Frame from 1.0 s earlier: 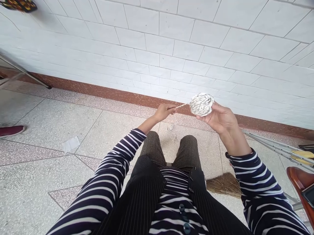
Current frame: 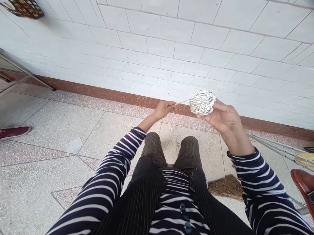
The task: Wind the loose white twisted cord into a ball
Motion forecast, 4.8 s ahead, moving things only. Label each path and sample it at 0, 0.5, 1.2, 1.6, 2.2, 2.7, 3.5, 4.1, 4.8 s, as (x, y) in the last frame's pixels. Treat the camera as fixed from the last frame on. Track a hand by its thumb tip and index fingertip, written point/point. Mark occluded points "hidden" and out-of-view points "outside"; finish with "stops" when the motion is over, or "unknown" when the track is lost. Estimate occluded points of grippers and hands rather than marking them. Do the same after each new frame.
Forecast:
ball of white twisted cord: (202, 103) (211, 103) (211, 109) (202, 110) (209, 108) (202, 106) (201, 109) (195, 130) (203, 135)
left hand: (176, 107)/(177, 110) (177, 116)/(181, 118) (183, 117)/(181, 122) (190, 117)/(192, 110) (174, 118)/(174, 122) (192, 116)/(191, 120) (184, 123)/(179, 129) (186, 123)/(188, 125) (183, 129)/(183, 132)
right hand: (207, 104)/(204, 94) (216, 104)/(214, 95) (215, 110)/(212, 101) (207, 112)/(203, 100) (216, 109)/(212, 98) (205, 108)/(203, 97) (199, 114)/(200, 104) (199, 132)/(191, 121) (207, 137)/(202, 131)

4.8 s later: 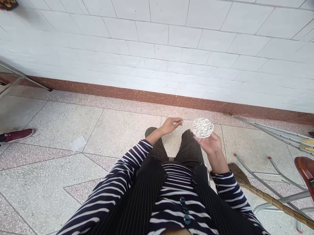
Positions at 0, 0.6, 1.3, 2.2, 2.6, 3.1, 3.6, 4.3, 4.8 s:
ball of white twisted cord: (203, 128) (216, 122) (206, 122) (206, 118) (210, 121) (228, 123) (237, 124) (217, 111) (207, 99)
left hand: (182, 123)/(182, 126) (184, 131)/(183, 132) (177, 114)/(179, 113) (173, 106)/(173, 108) (168, 98)/(168, 102) (165, 101)/(167, 103) (159, 103)/(162, 102) (169, 102)/(172, 101) (180, 121)/(179, 123)
right hand: (207, 130)/(202, 124) (221, 124)/(217, 117) (212, 126)/(209, 116) (210, 123)/(210, 114) (216, 124)/(213, 113) (241, 129)/(236, 107) (246, 129)/(241, 109) (223, 112)/(221, 99) (212, 102)/(214, 93)

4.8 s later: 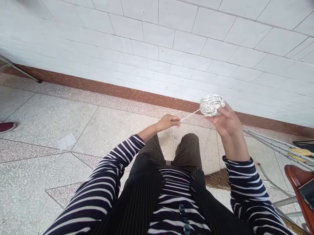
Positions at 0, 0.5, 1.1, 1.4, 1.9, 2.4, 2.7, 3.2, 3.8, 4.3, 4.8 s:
ball of white twisted cord: (211, 105) (213, 130) (189, 118) (202, 122) (203, 135) (192, 134) (196, 134) (201, 140) (197, 133) (205, 130) (227, 123)
left hand: (181, 124)/(180, 126) (167, 100)/(171, 102) (187, 125)/(188, 120) (178, 126)/(177, 130) (174, 117)/(174, 118) (183, 140)/(183, 137) (178, 140)/(178, 144) (172, 125)/(172, 127) (187, 134)/(189, 138) (177, 135)/(179, 139) (168, 124)/(169, 128)
right hand: (216, 109)/(218, 100) (222, 132)/(215, 119) (193, 119)/(194, 111) (205, 124)/(206, 119) (207, 137)/(206, 131) (196, 136)/(195, 130) (200, 136)/(200, 130) (208, 142)/(204, 134) (202, 136)/(200, 128) (210, 134)/(210, 125) (233, 130)/(234, 115)

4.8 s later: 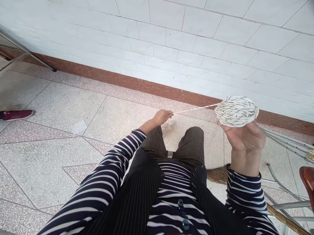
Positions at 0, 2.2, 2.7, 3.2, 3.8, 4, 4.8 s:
ball of white twisted cord: (236, 112) hidden hidden (303, 113) (208, 102) (198, 112) (258, 126)
left hand: (172, 115)/(172, 118) (163, 102)/(162, 105) (158, 106)/(159, 106) (159, 95)/(164, 95) (188, 117)/(189, 120) (184, 115)/(185, 117) (178, 94)/(180, 96)

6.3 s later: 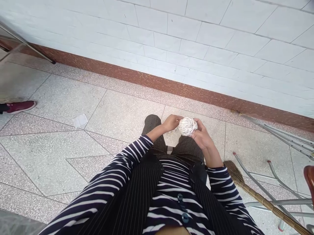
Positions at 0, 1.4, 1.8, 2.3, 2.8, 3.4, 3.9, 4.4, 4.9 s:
ball of white twisted cord: (187, 127) (192, 135) (200, 133) (201, 137) (202, 136) (211, 128) (236, 123) (243, 124) (246, 111)
left hand: (183, 121)/(185, 124) (179, 123)/(181, 121) (186, 131)/(186, 130) (188, 123)/(186, 126) (183, 118)/(181, 121) (184, 137)/(184, 135) (177, 129)/(179, 129) (174, 104)/(176, 103) (175, 112)/(177, 113)
right hand: (190, 131)/(193, 121) (194, 141)/(191, 123) (204, 137)/(198, 121) (205, 141)/(200, 126) (206, 140)/(203, 127) (214, 133)/(213, 119) (237, 130)/(240, 113) (246, 130)/(249, 115) (250, 117)/(252, 107)

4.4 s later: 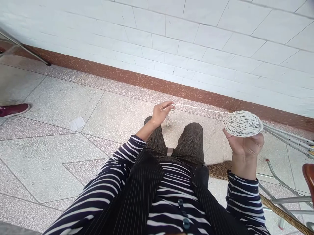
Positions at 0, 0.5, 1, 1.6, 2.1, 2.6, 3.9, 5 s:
ball of white twisted cord: (243, 124) (245, 111) (251, 103) (279, 111) (307, 117) hidden (259, 102) (218, 121)
left hand: (173, 106)/(175, 104) (175, 113)/(177, 114) (170, 119)/(173, 119) (190, 121)/(192, 116) (179, 107)/(177, 113) (163, 106)/(164, 108) (197, 118)/(195, 123) (192, 106)/(187, 112)
right hand: (247, 130)/(249, 116) (250, 117)/(251, 107) (257, 113)/(266, 93) (287, 124)/(311, 95) outside unknown

